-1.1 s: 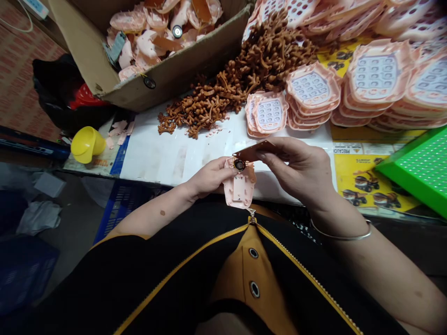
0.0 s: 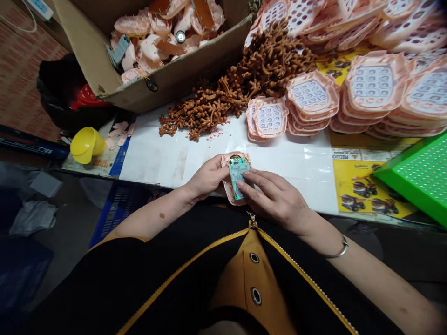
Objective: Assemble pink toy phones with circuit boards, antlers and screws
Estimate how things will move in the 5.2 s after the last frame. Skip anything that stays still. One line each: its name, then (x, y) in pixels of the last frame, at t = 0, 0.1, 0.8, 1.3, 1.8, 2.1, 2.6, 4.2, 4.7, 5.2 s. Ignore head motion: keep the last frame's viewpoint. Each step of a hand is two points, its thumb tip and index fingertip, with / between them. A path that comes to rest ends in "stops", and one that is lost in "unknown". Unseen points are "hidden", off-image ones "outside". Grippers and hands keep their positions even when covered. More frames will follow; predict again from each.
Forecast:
pink toy phone back shell: (236, 179) (236, 179) (234, 180) (234, 184) (236, 178) (239, 171) (250, 172) (390, 210) (392, 210) (386, 211)
green and brown circuit board: (239, 179) (238, 179) (236, 181) (237, 185) (239, 180) (241, 173) (251, 170) (386, 211) stops
left hand: (239, 167)/(246, 158) (239, 167)/(246, 158) (241, 168)/(242, 166) (245, 175)/(247, 170) (246, 169)/(243, 165) (253, 164)/(253, 154) (264, 169)/(260, 152) (424, 224)/(417, 208) (426, 222)/(416, 206) (415, 221)/(419, 206)
right hand: (247, 193)/(239, 185) (246, 194)/(236, 184) (235, 202)/(231, 184) (233, 191)/(233, 160) (232, 198)/(241, 154) (234, 188)/(246, 149) (252, 175)/(249, 145) unknown

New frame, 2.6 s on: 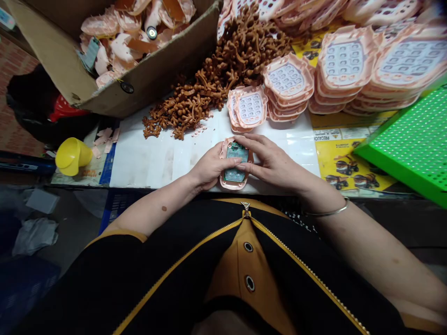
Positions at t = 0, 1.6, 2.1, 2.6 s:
pink toy phone back shell: (235, 165) (368, 185) (370, 185) (366, 186)
green and brown circuit board: (235, 163) (365, 187) stops
left hand: (246, 160)/(242, 143) (399, 195)/(393, 180) (401, 193)/(392, 178) (391, 193)/(395, 178)

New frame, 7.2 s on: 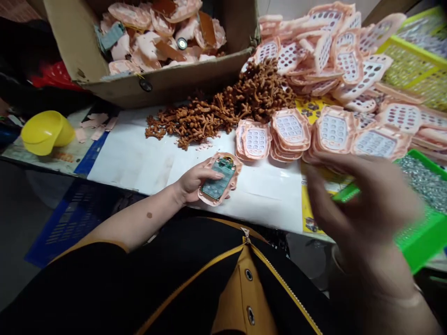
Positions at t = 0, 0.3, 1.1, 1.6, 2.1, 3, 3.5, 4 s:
pink toy phone back shell: (219, 179) (193, 167) (191, 157) (212, 172) (215, 188) (218, 195) stops
green and brown circuit board: (218, 180) (193, 168) (191, 160) (210, 176) (214, 189) (216, 197) stops
brown plastic antlers: hidden hidden (228, 135) (235, 179) (242, 166) (239, 178) (242, 183) (238, 182)
left hand: (225, 179)/(233, 166) (197, 165)/(205, 155) (196, 156)/(206, 147) (216, 176)/(219, 158) (226, 185)/(230, 176) (227, 198)/(232, 190) (229, 202)/(233, 193) (228, 203)/(231, 194)

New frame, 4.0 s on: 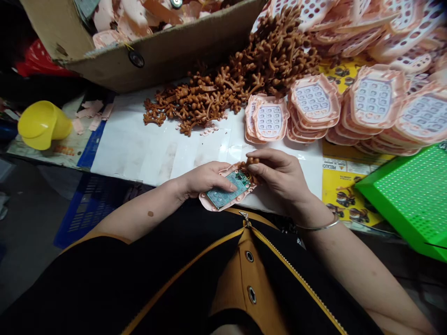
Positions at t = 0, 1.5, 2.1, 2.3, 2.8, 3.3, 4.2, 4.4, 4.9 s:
pink toy phone back shell: (228, 187) (214, 171) (225, 157) (224, 164) (226, 162) (247, 155) (253, 183) (255, 183) (261, 168)
green and brown circuit board: (227, 189) (214, 171) (225, 157) (224, 164) (226, 162) hidden hidden hidden hidden
brown plastic antlers: (249, 169) (231, 143) (244, 123) (250, 128) (245, 125) (274, 125) (267, 142) (256, 142) (261, 153)
pink keypad front shell: (268, 118) (268, 118) (255, 156) (260, 165) (275, 173) (273, 168) (284, 188) (288, 187) (283, 183)
left hand: (238, 193)/(241, 183) (223, 169)/(232, 160) (233, 150)/(242, 144) (233, 161)/(243, 152) (232, 151)/(247, 145) (266, 166)/(255, 124) (271, 163)/(268, 145) (266, 167)/(258, 153) (282, 177)/(266, 157)
right hand: (247, 167)/(246, 158) (267, 144)/(265, 140) (264, 185)/(252, 181) (284, 179)/(279, 152) (281, 183)/(251, 161) (263, 182)/(248, 169) (261, 204)/(240, 183) (265, 202)/(239, 181) (264, 183)/(268, 162)

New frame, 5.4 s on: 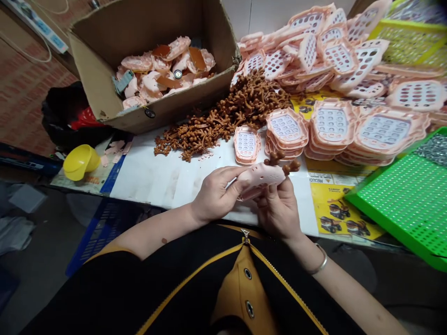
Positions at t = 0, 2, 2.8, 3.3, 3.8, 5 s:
pink toy phone back shell: (260, 179) (347, 230) (353, 226) (352, 224) (339, 229) (338, 228)
brown plastic antlers: (282, 164) (381, 205) (372, 199) (365, 195) (353, 199) (356, 199)
left hand: (251, 183)/(255, 174) (379, 242)/(377, 231) (384, 236)/(371, 228) (381, 232)/(369, 226) (371, 236)/(361, 226) (369, 236)/(359, 227)

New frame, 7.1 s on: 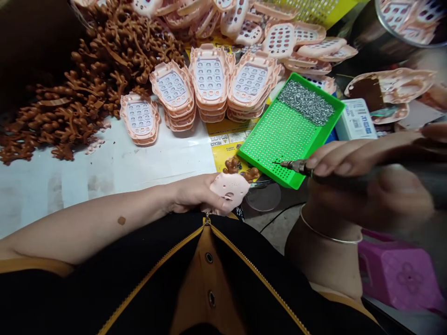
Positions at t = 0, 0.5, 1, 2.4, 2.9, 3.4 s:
pink toy phone back shell: (228, 193) (219, 171) (215, 162) (220, 161) stops
brown plastic antlers: (242, 169) (217, 139) (205, 133) (208, 133) (207, 133) (203, 134)
gray electric screwdriver: (381, 177) (369, 190) (354, 208) (389, 181) (368, 198) (337, 224)
left hand: (239, 210)/(243, 197) (229, 169)/(231, 163) (222, 155)/(225, 150) (229, 155)/(229, 153) stops

